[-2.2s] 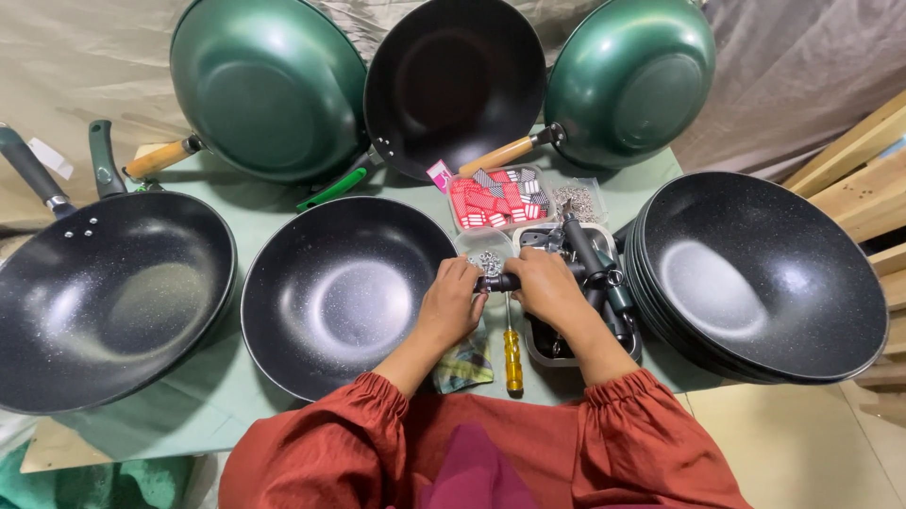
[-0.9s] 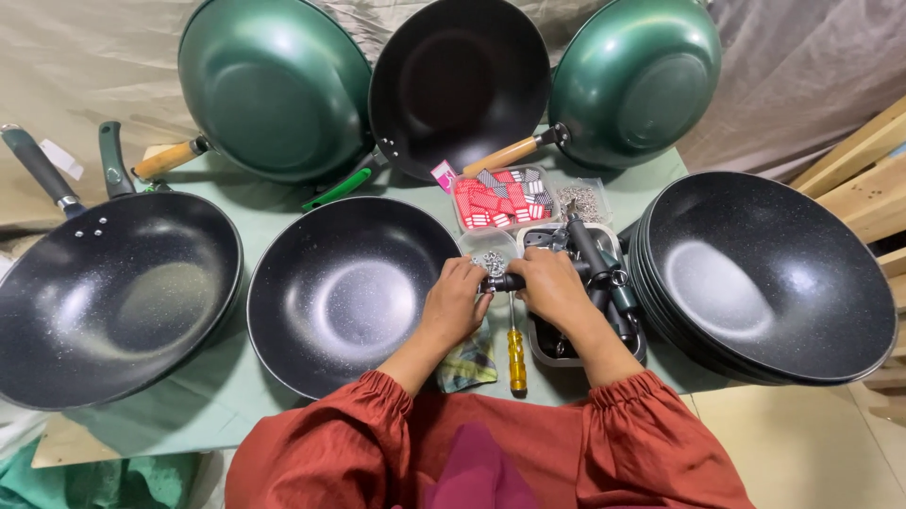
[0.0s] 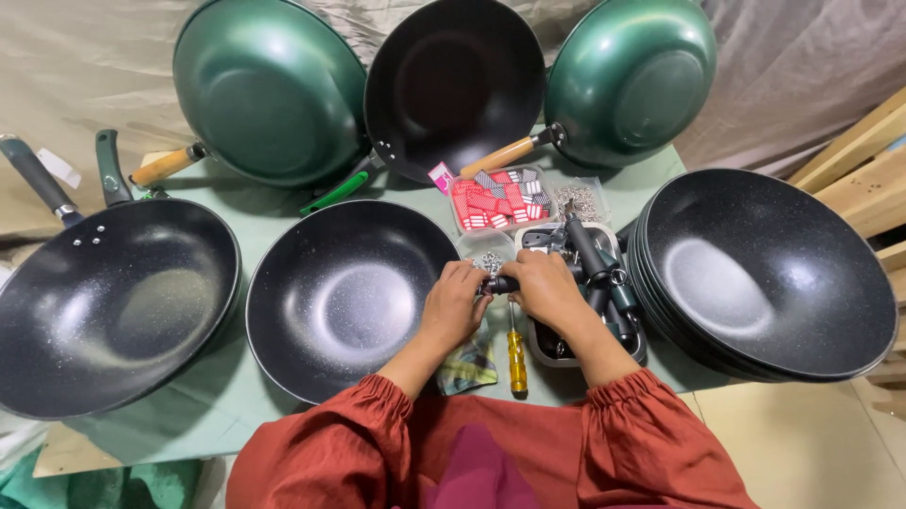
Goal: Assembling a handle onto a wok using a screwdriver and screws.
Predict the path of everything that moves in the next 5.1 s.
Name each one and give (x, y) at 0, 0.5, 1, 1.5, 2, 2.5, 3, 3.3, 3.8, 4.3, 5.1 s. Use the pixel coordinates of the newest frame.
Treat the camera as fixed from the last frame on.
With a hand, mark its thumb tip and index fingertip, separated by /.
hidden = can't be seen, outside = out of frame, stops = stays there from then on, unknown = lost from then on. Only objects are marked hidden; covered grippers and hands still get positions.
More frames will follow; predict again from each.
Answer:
black handle grip: (535, 280) (534, 282) (544, 277) (537, 281) (547, 279) (553, 268) (553, 274) (544, 280) stops
right hand: (513, 299)/(506, 278) (507, 301)/(503, 280) (521, 296)/(509, 276) (513, 300)/(504, 276) (528, 297)/(518, 274) (529, 283)/(515, 259) (528, 293)/(521, 271) (522, 300)/(514, 277) (504, 301)/(501, 280) (516, 301)/(498, 279) (516, 298)/(506, 276)

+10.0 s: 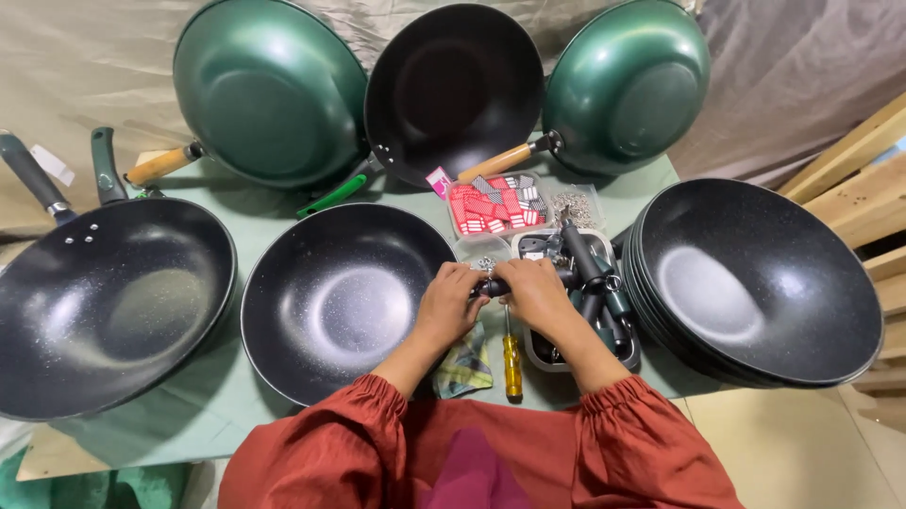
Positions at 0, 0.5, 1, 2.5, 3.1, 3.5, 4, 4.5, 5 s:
black handle grip: (534, 283) (537, 280) (535, 283) (532, 279) (531, 280) (528, 279) (534, 279) (542, 276) (553, 278)
long metal eye bolt: hidden hidden hidden hidden hidden hidden (587, 249) (613, 205) (495, 282)
left hand: (486, 300)/(484, 278) (484, 299)/(483, 277) (485, 299)/(484, 276) (492, 301)/(489, 277) (493, 302)/(491, 275) (492, 303)/(490, 276) (490, 297)/(488, 269) (503, 289)/(498, 263) (506, 296)/(509, 283)
right hand: (501, 302)/(495, 278) (507, 301)/(500, 279) (502, 301)/(497, 281) (566, 254)/(562, 248) (572, 296)/(568, 295) (562, 296)/(561, 284) (583, 272)/(583, 269) (601, 244)/(601, 239) (500, 262)/(502, 254)

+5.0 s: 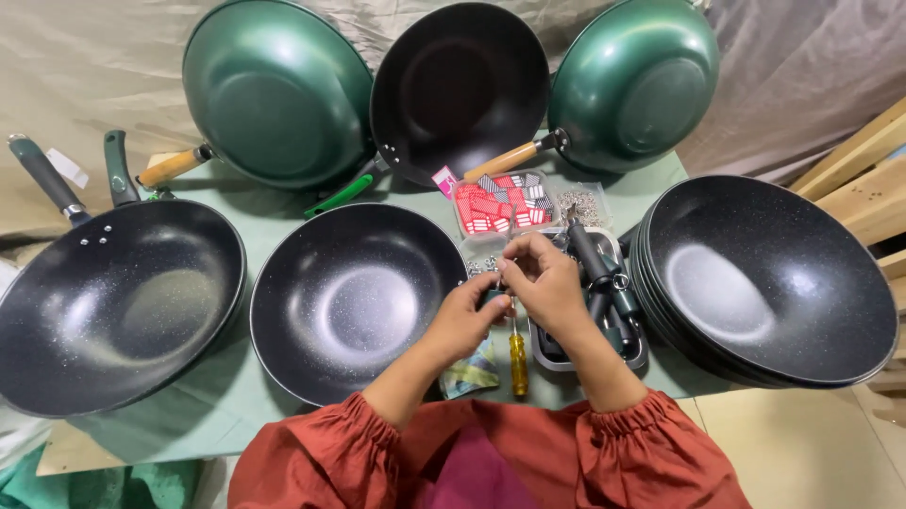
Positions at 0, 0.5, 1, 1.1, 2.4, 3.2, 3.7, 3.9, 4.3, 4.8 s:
long metal eye bolt: (501, 280) (431, 240) (435, 263) (436, 263) (472, 249) (449, 250) (439, 243) (441, 243) (429, 253) (431, 252)
dark green handle end cap: (494, 296) (462, 287) (400, 240) (393, 237) (423, 280) (396, 250) (401, 247) (409, 250) (372, 225) (372, 222)
left hand: (512, 294)/(515, 281) (466, 254)/(458, 246) (385, 224)/(370, 217) (378, 225)/(375, 221) (423, 260)/(421, 251) (395, 224)/(388, 217) (430, 228)/(427, 216) (430, 234)/(436, 219) (358, 221)/(365, 201) (362, 217)/(358, 198)
right hand: (505, 260)/(507, 252) (468, 280)/(467, 274) (485, 283)/(479, 277) (485, 282)/(480, 276) (524, 235)/(523, 230) (503, 273)/(497, 262) (469, 283)/(468, 273) (470, 281)/(468, 271) (477, 284)/(474, 273) (482, 284)/(479, 275)

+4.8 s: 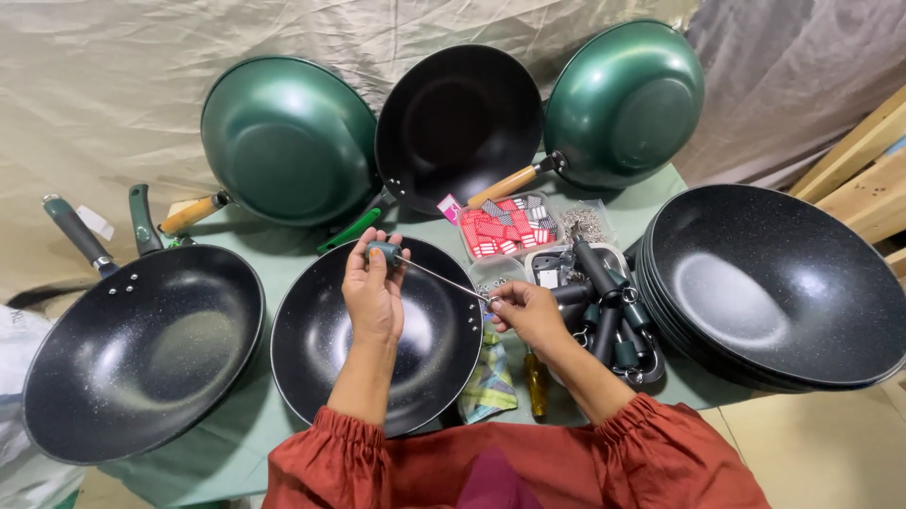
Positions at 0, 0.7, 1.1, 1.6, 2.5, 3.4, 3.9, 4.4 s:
long metal eye bolt: (442, 279) (440, 269) (444, 276) (500, 260) (628, 270) (623, 271) (625, 276) (613, 278)
dark green handle end cap: (384, 253) (471, 281) (488, 283) (544, 257) (666, 255) (665, 258) (670, 258) (642, 264)
left hand: (373, 249)/(369, 232) (490, 292)/(468, 261) (468, 274)/(476, 267) (502, 301)/(495, 275) (504, 319)/(502, 300) stops
right hand: (494, 306)/(490, 297) (492, 297)/(488, 285) (507, 279)/(500, 274) (556, 243)/(564, 236) (669, 240)/(689, 229) (673, 244)/(691, 233) (676, 245)/(692, 236) (646, 250)/(662, 237)

